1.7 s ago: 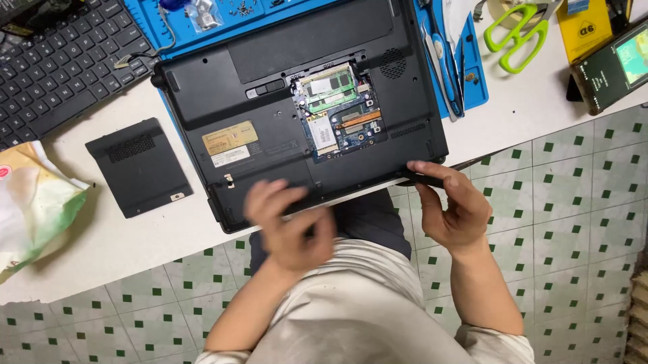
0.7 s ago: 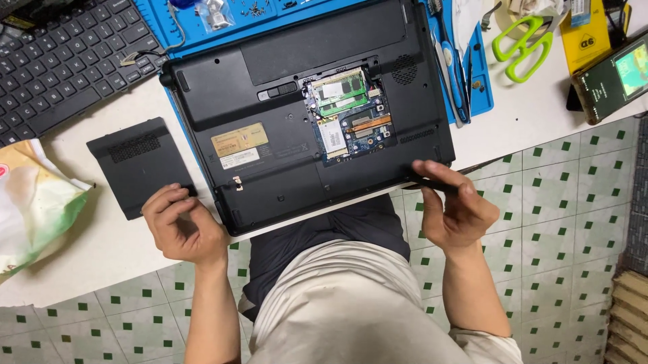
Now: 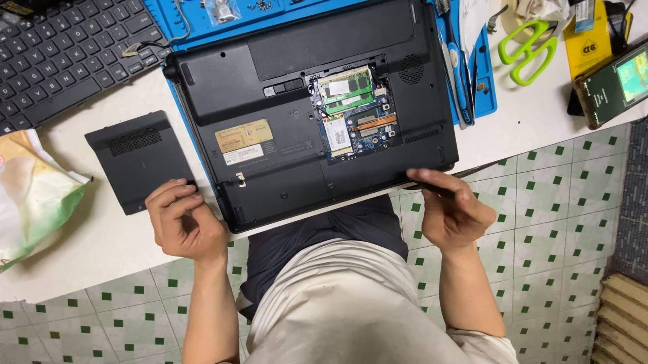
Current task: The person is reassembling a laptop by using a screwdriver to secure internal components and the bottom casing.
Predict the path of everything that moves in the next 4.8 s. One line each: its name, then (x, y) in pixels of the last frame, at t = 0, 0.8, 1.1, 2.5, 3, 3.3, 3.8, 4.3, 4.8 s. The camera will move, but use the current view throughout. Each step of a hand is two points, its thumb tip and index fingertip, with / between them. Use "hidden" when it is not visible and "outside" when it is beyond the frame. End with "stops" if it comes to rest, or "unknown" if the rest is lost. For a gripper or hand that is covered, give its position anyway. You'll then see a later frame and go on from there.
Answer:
black precision screwdriver: (435, 189) (440, 189) (440, 187) outside outside outside (399, 2) (426, 148) (422, 159)
small silver screw: hidden hidden hidden hidden hidden outside (345, 85) (380, 177) (381, 186)
right hand: (426, 190)/(464, 191) (429, 189)/(469, 192) (427, 188)/(466, 191) outside outside outside outside (419, 145)/(458, 125) (412, 154)/(450, 130)

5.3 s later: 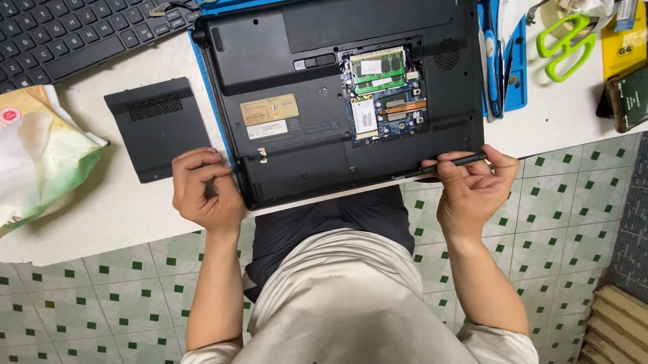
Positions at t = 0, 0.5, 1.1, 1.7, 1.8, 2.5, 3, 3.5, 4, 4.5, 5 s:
black precision screwdriver: (450, 164) (450, 167) (451, 170) (455, 169) (455, 169) (454, 167) (454, 166) (459, 166) (459, 175) (453, 174) (445, 175)
left hand: (215, 159)/(230, 172) (215, 158)/(229, 171) (214, 158)/(228, 171) (374, 223)/(390, 205) (381, 215)/(398, 192) (385, 204)/(398, 183) (386, 202)/(399, 182) (386, 203)/(400, 180) (379, 200)/(398, 179) (385, 202)/(399, 181) (385, 202)/(398, 182)
right hand: (443, 161)/(486, 148) (442, 163)/(489, 153) (442, 168)/(489, 160) (445, 167)/(493, 158) (446, 168)/(491, 158) (444, 166)/(489, 154) (444, 163)/(490, 151) (449, 163)/(498, 151) (445, 172)/(496, 172) (440, 174)/(489, 167) (429, 175)/(477, 159)

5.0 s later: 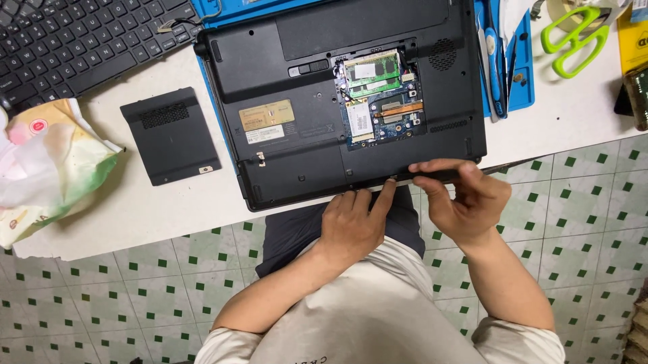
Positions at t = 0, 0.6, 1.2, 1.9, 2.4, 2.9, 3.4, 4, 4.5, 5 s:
black precision screwdriver: (435, 176) (431, 180) (430, 186) (434, 184) (438, 184) (436, 188) (429, 198) (431, 203) (425, 207) (424, 208)
right hand: (421, 177)/(465, 160) (411, 185)/(442, 172) (420, 188)/(464, 184) (420, 189)/(471, 188) (423, 186)/(473, 188) (419, 187)/(471, 189) (413, 201)/(468, 213) (419, 205)/(474, 227) (413, 211)/(468, 242) (411, 212)/(461, 241)

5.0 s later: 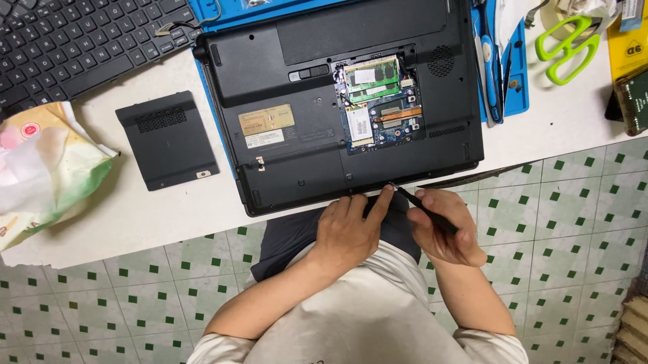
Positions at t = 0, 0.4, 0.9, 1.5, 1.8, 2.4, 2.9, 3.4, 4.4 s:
black precision screwdriver: (427, 210) (428, 208) (436, 195) (425, 192) (425, 189) (423, 191) (415, 197) (407, 203) (412, 204)
left hand: (376, 215)/(391, 190) (375, 215)/(389, 190) (376, 213)/(391, 190) (374, 215)/(389, 193) (346, 228)/(360, 212) (191, 188)/(194, 184) (199, 186)/(206, 183) (408, 210)/(414, 186) (424, 199)/(417, 195)
right hand: (414, 214)/(465, 244) (414, 210)/(467, 229) (424, 202)/(476, 212) (410, 197)/(448, 194) (408, 191)/(449, 190) (407, 193)/(446, 193) (397, 199)/(423, 203) (413, 220)/(410, 206) outside

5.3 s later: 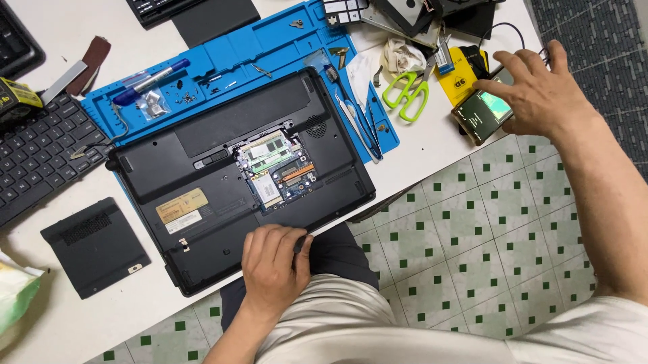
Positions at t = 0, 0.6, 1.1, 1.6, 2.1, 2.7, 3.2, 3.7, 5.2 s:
black precision screwdriver: (300, 244) (301, 244) (304, 239) (296, 232) (311, 230) (312, 235) (310, 241) (356, 187) (224, 50)
left hand: (308, 236)/(304, 234) (309, 238)/(305, 234) (300, 239)/(302, 227) (246, 266)/(246, 251) (143, 270)/(145, 268) (144, 264)/(154, 262) (144, 266)/(156, 263) (135, 270)/(148, 264) (140, 268)/(151, 266)
right hand: (505, 133)/(476, 81) (518, 119)/(490, 76) (331, 256)/(320, 247) (307, 233)/(307, 237) (312, 239)/(316, 230) (308, 231)/(308, 235) (306, 245)/(324, 239) (352, 183)/(384, 182) (219, 43)/(233, 21)

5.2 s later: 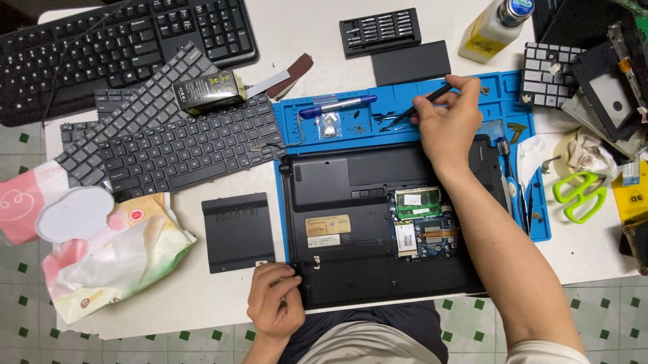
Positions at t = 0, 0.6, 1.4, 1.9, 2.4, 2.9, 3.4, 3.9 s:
black precision screwdriver: (421, 104) (454, 115) (447, 273) (441, 276) (441, 278) (441, 281) stops
small silver screw: (385, 129) (408, 137) (403, 290) stops
right hand: (419, 97)/(445, 84) (452, 110)/(488, 97) (445, 271)/(471, 257) (441, 271)/(469, 254) (440, 275)/(469, 258) (443, 278)/(471, 263) (443, 278)/(473, 263) (442, 283)/(475, 269)

